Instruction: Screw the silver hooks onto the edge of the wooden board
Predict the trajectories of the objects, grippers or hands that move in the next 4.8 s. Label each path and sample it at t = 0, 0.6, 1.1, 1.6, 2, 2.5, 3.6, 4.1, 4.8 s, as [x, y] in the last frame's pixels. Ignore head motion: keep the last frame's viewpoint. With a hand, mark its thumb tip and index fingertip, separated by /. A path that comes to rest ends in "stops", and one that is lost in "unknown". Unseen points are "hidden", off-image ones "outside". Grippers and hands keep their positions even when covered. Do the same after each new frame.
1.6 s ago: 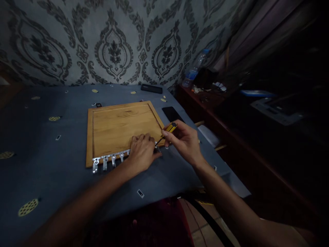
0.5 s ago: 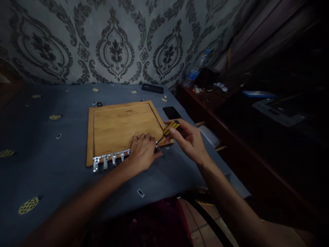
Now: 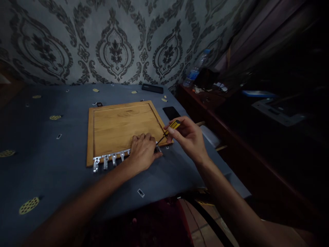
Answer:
yellow and black screwdriver: [170, 130] [173, 131] [171, 132] [170, 133] [171, 133] [174, 134] [170, 134] [171, 135] [176, 133]
right hand: [167, 129]/[170, 126] [173, 126]/[172, 125] [171, 127]/[170, 127] [169, 131]/[168, 124] [167, 131]/[171, 129] [168, 131]/[177, 132] [168, 135]/[168, 131] [169, 134]/[167, 130] [174, 129]/[175, 127]

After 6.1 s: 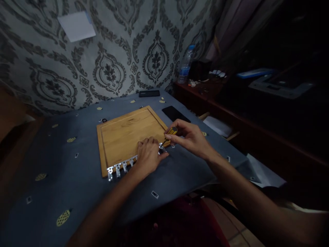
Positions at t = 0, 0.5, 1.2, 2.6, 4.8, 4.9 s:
yellow and black screwdriver: [170, 135] [172, 133] [173, 133] [167, 135] hidden [210, 152]
right hand: [163, 137]/[166, 133] [165, 132]/[171, 132] [168, 131]/[173, 131] [159, 133]/[167, 133] unknown

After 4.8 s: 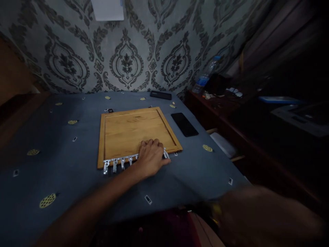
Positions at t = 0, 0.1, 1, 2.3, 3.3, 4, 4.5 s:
yellow and black screwdriver: hidden [223, 170] [182, 144] [179, 142] [176, 142] [175, 142] [172, 138]

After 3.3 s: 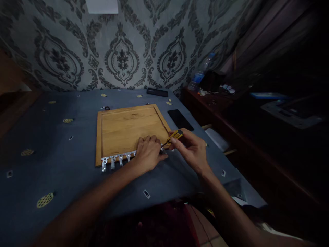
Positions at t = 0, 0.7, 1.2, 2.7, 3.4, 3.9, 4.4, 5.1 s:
yellow and black screwdriver: [173, 138] [172, 138] [169, 134] [168, 131] stops
left hand: [168, 153]/[158, 147] [167, 154]/[159, 147] [166, 154]/[159, 145] [171, 132]/[174, 118] [171, 131]/[166, 134] [168, 130]/[170, 124] [170, 131]/[177, 126] [169, 130]/[177, 125]
right hand: [170, 138]/[171, 140] [167, 138]/[163, 137] [165, 142]/[160, 145] [162, 145]/[159, 146] [162, 157]/[160, 144] stops

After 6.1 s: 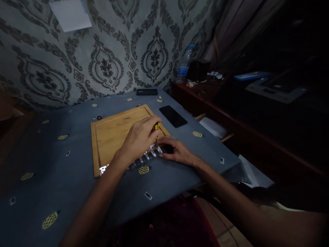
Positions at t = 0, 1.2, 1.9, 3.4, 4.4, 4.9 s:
yellow and black screwdriver: [156, 130] [150, 126] [157, 129] hidden hidden hidden
left hand: [158, 129]/[163, 124] [152, 126]/[156, 120] [156, 131]/[161, 125] [159, 134]/[163, 132] [158, 133]/[163, 131] [158, 133]/[163, 129]

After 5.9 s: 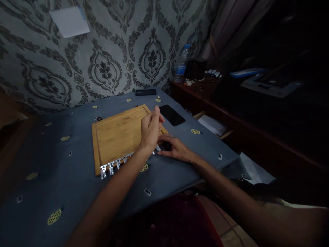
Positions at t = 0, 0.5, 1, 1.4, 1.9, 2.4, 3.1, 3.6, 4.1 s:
left hand: [157, 103]/[161, 122] [167, 120]/[166, 123] [157, 125]/[155, 127] [157, 126]/[153, 128] [158, 128]/[154, 129] [159, 129]/[154, 131] [158, 132]/[157, 130] [160, 132]/[158, 132] [157, 133]/[153, 134]

